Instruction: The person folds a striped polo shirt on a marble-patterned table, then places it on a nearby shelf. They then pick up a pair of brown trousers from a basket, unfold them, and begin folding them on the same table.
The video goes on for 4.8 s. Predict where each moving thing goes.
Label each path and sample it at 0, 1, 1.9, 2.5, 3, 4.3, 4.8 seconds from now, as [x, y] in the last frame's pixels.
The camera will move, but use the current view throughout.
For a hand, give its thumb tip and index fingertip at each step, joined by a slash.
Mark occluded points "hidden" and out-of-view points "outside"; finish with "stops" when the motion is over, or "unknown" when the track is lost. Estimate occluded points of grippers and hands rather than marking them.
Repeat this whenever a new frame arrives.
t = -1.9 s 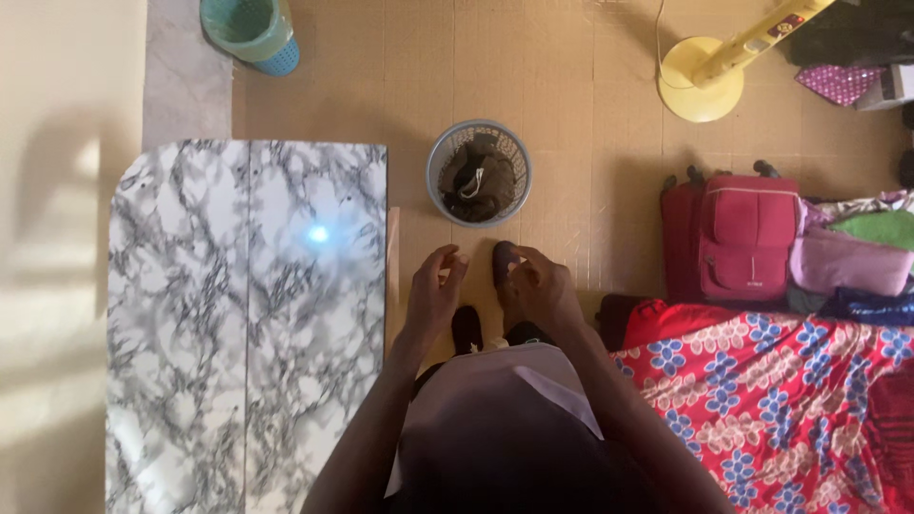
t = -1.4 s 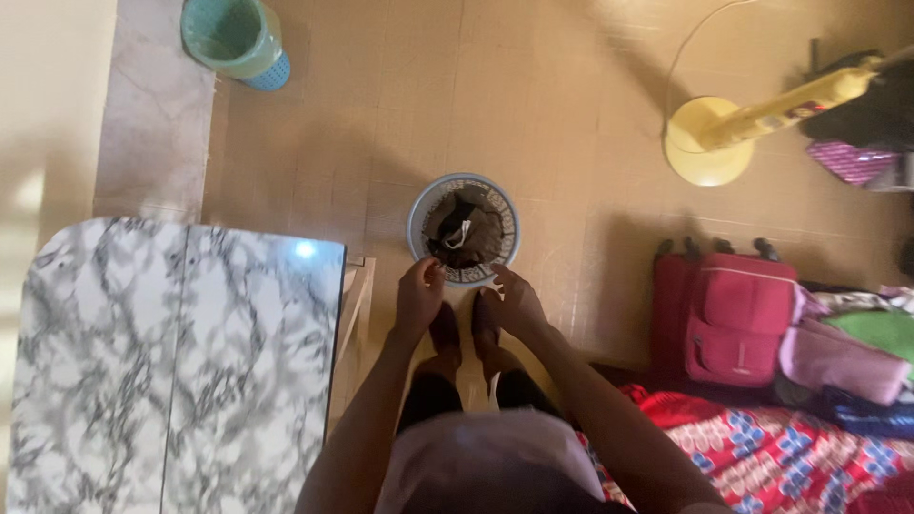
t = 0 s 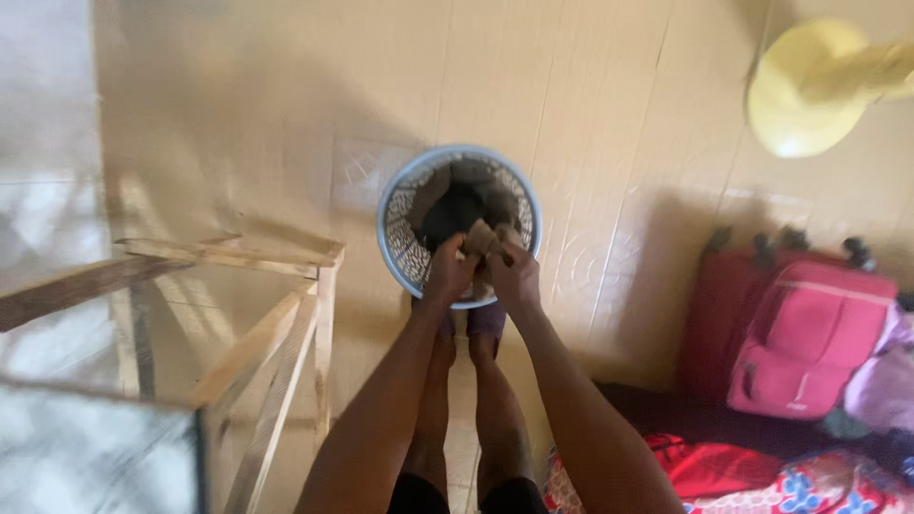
brown drawstring trousers: [477, 228] hidden hidden outside outside hidden outside

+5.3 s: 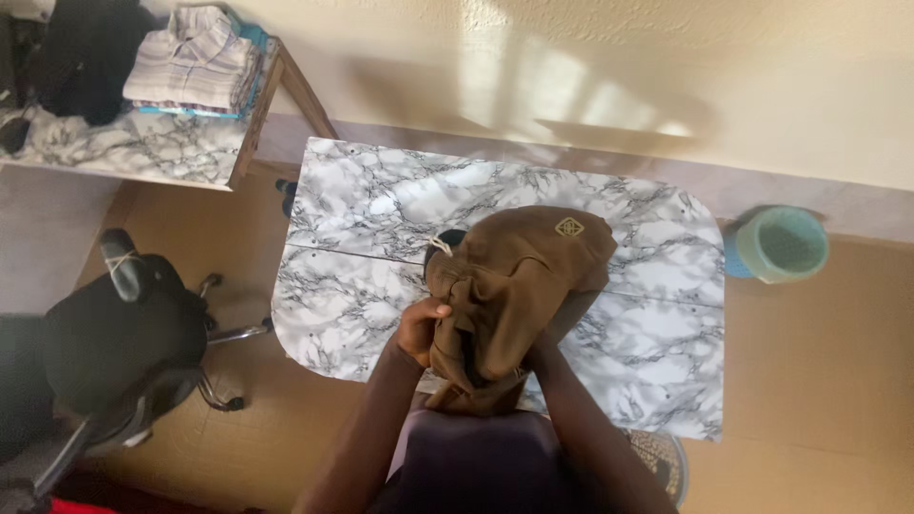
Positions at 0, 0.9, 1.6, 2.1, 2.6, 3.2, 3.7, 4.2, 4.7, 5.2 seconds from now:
brown drawstring trousers: [507, 293] [517, 314] [503, 302] [493, 303] [487, 301] [490, 299] [495, 293] [494, 291] [492, 276] [490, 267]
left hand: [444, 309]/[474, 299] [486, 295]/[518, 311] [433, 268]/[445, 272] [443, 264]/[446, 267] [421, 289]/[428, 279] [378, 264]/[378, 263] [529, 259]/[506, 246] [457, 261]/[454, 258] [509, 272]/[513, 263] [508, 292]/[499, 281]
right hand: [497, 288]/[498, 276] [499, 298]/[510, 275] [525, 306]/[542, 277] [519, 316]/[519, 309] [560, 275]/[562, 256] [563, 278]/[564, 270] [539, 281]/[537, 269] [574, 275]/[574, 272] [525, 267]/[529, 247] [552, 238]/[548, 232]

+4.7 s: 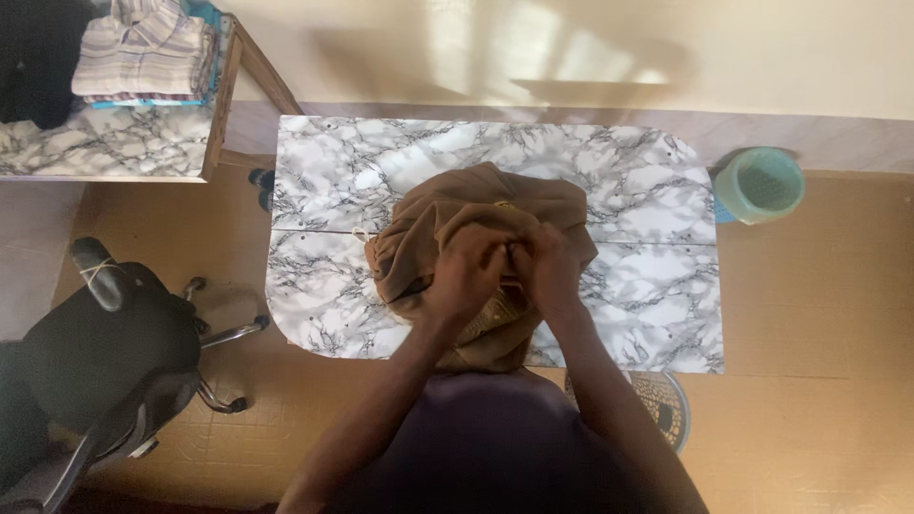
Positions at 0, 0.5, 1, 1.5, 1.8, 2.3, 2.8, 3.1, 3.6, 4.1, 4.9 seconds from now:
left hand: [499, 253]/[503, 243] [501, 272]/[491, 261] [494, 271]/[470, 229] [471, 243]/[465, 232] [460, 241]/[460, 237] [444, 233]/[463, 224] [472, 268]/[479, 240] [496, 296]/[458, 233] [452, 251]/[458, 235] [470, 274]/[475, 264] [487, 261]/[492, 245]
right hand: [517, 245]/[519, 224] [541, 214]/[536, 207] [495, 251]/[487, 235] [502, 254]/[499, 244] [510, 265]/[511, 243] [538, 257]/[539, 241] [518, 262]/[518, 255] [549, 243]/[551, 246] [576, 206]/[576, 221] [555, 262]/[549, 273] [535, 270]/[534, 248]

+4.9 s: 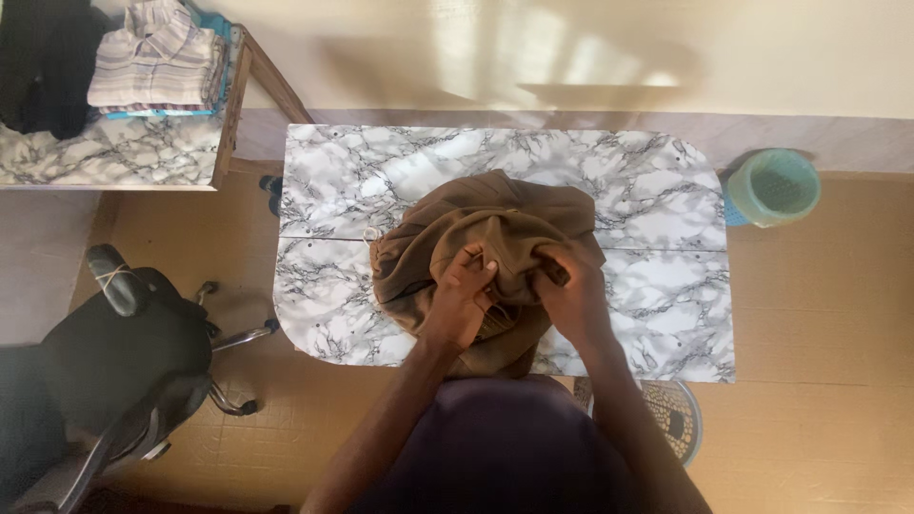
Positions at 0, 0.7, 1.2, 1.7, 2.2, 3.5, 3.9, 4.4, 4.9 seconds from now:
left hand: [491, 262]/[495, 246] [479, 259]/[466, 259] [460, 286]/[478, 274] [465, 264]/[475, 254] [493, 289]/[504, 269] [496, 265]/[488, 268] [484, 261]/[500, 265] [478, 251]/[502, 246] [489, 244]/[504, 254]
right hand: [539, 270]/[537, 248] [540, 242]/[530, 253] [534, 226]/[526, 253] [551, 234]/[558, 235] [538, 267]/[533, 256] [556, 237]/[551, 237] [534, 247]/[531, 249] [533, 234]/[525, 253] [543, 241]/[549, 251]

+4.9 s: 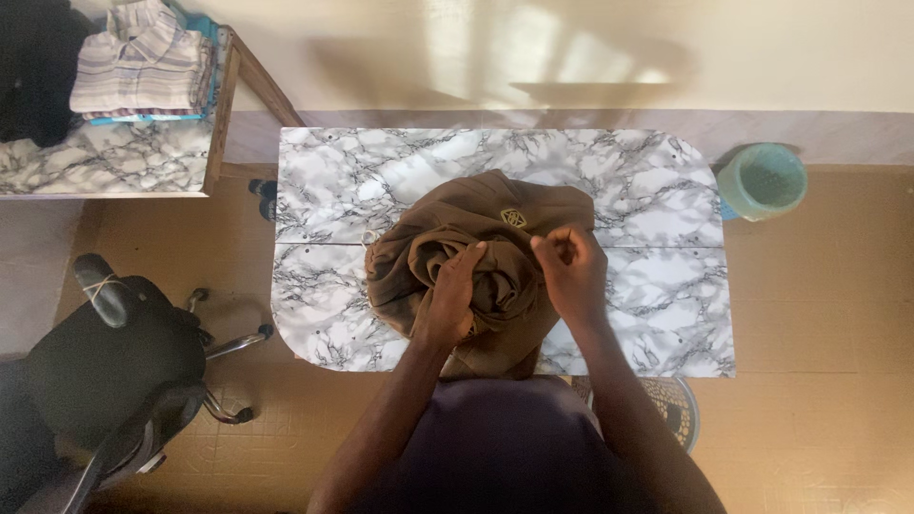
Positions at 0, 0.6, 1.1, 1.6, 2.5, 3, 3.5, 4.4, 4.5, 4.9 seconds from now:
brown drawstring trousers: [486, 266] [483, 265] [487, 265] [488, 263] [466, 266] [482, 272] [461, 278] [474, 291] [479, 286] [491, 287]
left hand: [480, 244]/[496, 253] [472, 247]/[496, 263] [474, 249]/[483, 271] [524, 256]/[524, 251] [500, 266]/[501, 245] [383, 262]/[387, 255] [306, 300]/[320, 295] [375, 291]/[387, 295] [377, 287]/[389, 286] [389, 279]/[388, 285]
right hand: [534, 240]/[541, 250] [512, 286]/[524, 280] [547, 275]/[549, 259] [565, 256]/[567, 244] [548, 264]/[538, 248] [664, 245]/[651, 237] [685, 270]/[686, 264] [573, 280]/[571, 282] [599, 286]/[606, 285] [594, 300]/[601, 277]

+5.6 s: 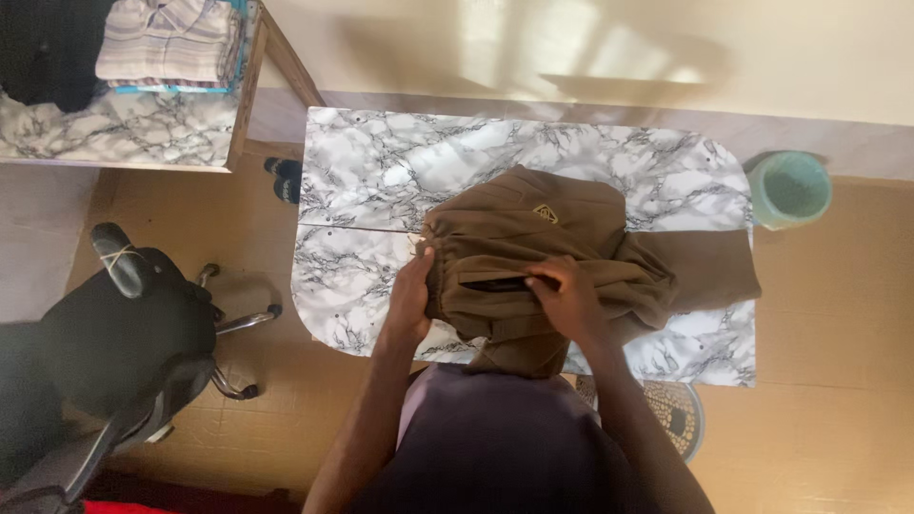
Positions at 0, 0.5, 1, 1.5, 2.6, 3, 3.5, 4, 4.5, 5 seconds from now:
brown drawstring trousers: [540, 268] [531, 267] [531, 266] [531, 267] [531, 266] [555, 265] [556, 265] [548, 262] [544, 266] [560, 266]
left hand: [429, 250]/[446, 254] [456, 263]/[449, 255] [460, 268]/[453, 258] [461, 273]/[453, 257] [461, 277]/[456, 262] [520, 288]/[524, 266] [511, 293]/[513, 281] [465, 257]/[474, 244] [468, 276]/[454, 244] [520, 323]/[462, 231]
right hand: [530, 283]/[528, 270] [542, 266]/[538, 260] [502, 293]/[509, 287] [512, 287]/[514, 292] [562, 281]/[562, 274] [520, 295]/[538, 246] [555, 294]/[559, 265] [526, 332]/[529, 298] [543, 263]/[542, 246] [512, 261]/[511, 222]

